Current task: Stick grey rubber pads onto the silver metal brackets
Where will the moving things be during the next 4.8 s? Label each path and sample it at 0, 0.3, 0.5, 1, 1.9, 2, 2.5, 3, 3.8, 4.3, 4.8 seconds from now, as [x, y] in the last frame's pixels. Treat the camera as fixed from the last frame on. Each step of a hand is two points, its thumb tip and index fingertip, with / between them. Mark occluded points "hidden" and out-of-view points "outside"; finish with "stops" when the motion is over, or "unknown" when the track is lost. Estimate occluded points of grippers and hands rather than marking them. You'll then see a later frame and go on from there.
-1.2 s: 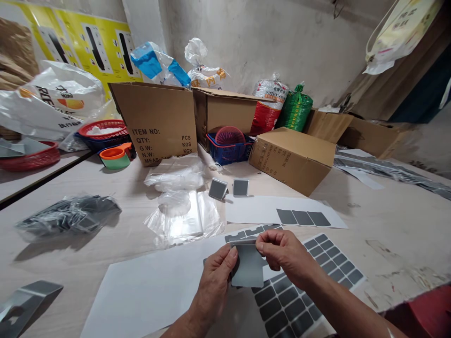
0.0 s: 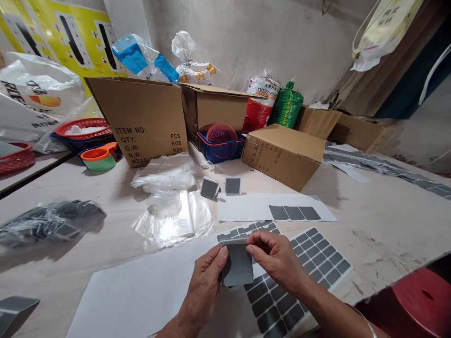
silver metal bracket with grey pads: [236, 262] [237, 263] [237, 263] [237, 264] [236, 266] [237, 267] [235, 267] [217, 248] [222, 247] [213, 234] [216, 234]
left hand: [228, 251]/[236, 243] [228, 251]/[234, 244] [228, 251]/[234, 244] [229, 252]/[235, 242] [229, 253]/[236, 244] [228, 253]/[236, 244] [228, 252]/[234, 250] [209, 236]/[214, 236] [211, 234]/[220, 232] [215, 241]/[214, 225] [213, 248]/[214, 220]
right hand: [251, 248]/[249, 251] [253, 247]/[251, 252] [253, 249]/[251, 246] [253, 249]/[251, 235] [253, 249]/[251, 239] [253, 250]/[250, 238] [253, 248]/[250, 245] [220, 225]/[221, 229] [223, 221]/[222, 231] [219, 232]/[219, 214] [222, 232]/[222, 210]

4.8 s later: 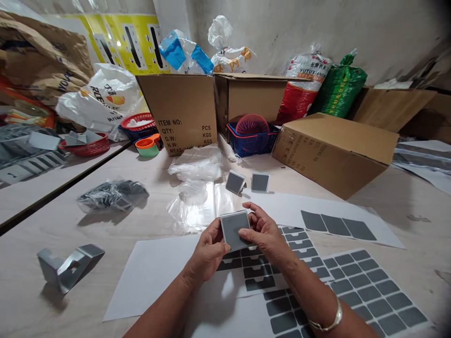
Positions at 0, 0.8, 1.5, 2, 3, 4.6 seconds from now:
silver metal bracket with grey pads: [236, 231] [238, 237] [228, 232] [228, 227] [251, 249] hidden
left hand: [232, 246]/[235, 216] [232, 231]/[239, 222] [224, 225]/[231, 219] [204, 218]/[224, 217] [261, 281]/[254, 248] unknown
right hand: [243, 231]/[244, 206] [241, 223]/[240, 221] [237, 263]/[235, 206] [239, 227]/[238, 209] [318, 231]/[261, 186] [356, 241]/[251, 237]

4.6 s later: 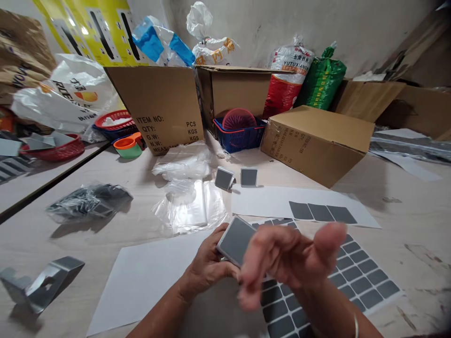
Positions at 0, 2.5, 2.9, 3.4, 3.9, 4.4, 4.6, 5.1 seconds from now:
silver metal bracket with grey pads: hidden hidden [247, 267] [226, 240] [230, 244] [220, 246] [219, 244] [230, 236]
right hand: [334, 229]/[235, 234] [224, 320]/[203, 245] [259, 233]/[238, 193] [246, 221]/[239, 216] [240, 228]/[235, 224] [236, 215]/[229, 224] [236, 216]/[229, 222] [239, 213]/[237, 220]

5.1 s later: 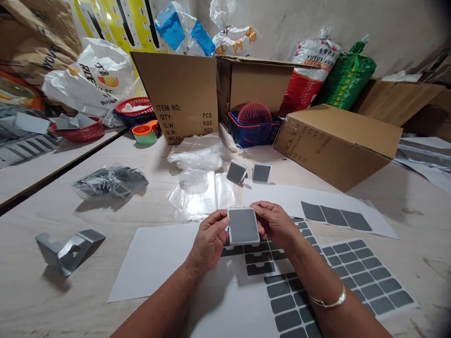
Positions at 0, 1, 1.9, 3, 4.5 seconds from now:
silver metal bracket with grey pads: [243, 226] [243, 222] [260, 210] [238, 259] [285, 173]
left hand: [229, 218]/[233, 216] [244, 234]/[243, 214] [239, 228]/[239, 221] [223, 266]/[238, 224] [247, 224]/[250, 226]
right hand: [253, 206]/[250, 212] [255, 204]/[250, 211] [289, 231]/[282, 223] [273, 269]/[263, 266] [291, 165]/[290, 170]

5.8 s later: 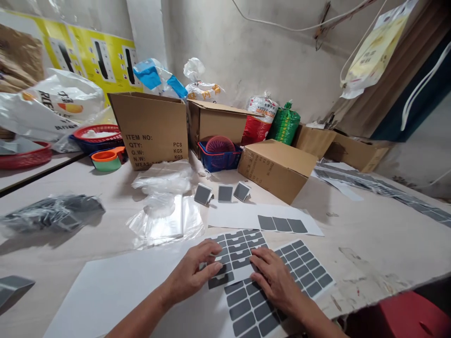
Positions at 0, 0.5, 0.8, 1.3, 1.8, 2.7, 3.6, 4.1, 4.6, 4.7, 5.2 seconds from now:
left hand: [218, 263]/[226, 251] [212, 302]/[220, 266] [209, 294]/[219, 263] [209, 288]/[218, 261] [208, 290]/[216, 261] [214, 286]/[215, 259] [211, 285]/[215, 259] [211, 288]/[214, 261] [210, 284]/[214, 260] [210, 283]/[214, 260] [212, 292]/[215, 264]
right hand: [257, 273]/[250, 260] [256, 271]/[248, 258] [254, 267]/[249, 253] [258, 264]/[255, 258] [257, 264]/[254, 259] unknown

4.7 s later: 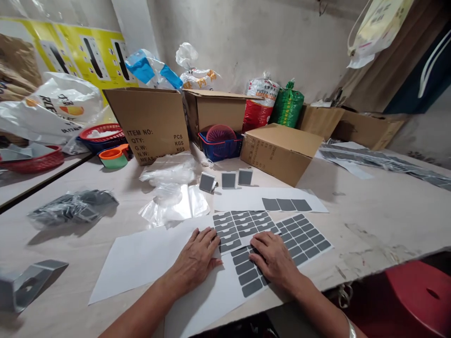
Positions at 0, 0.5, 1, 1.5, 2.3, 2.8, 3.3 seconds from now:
left hand: [219, 259]/[221, 240] [220, 266]/[222, 243] [201, 251]/[196, 234] [195, 248]/[189, 229] [206, 237]/[207, 224] stops
right hand: [254, 253]/[250, 245] [247, 252]/[243, 248] [230, 260]/[224, 258] [212, 242]/[207, 242] [216, 224]/[219, 227] [221, 208]/[223, 213] [254, 240]/[249, 234]

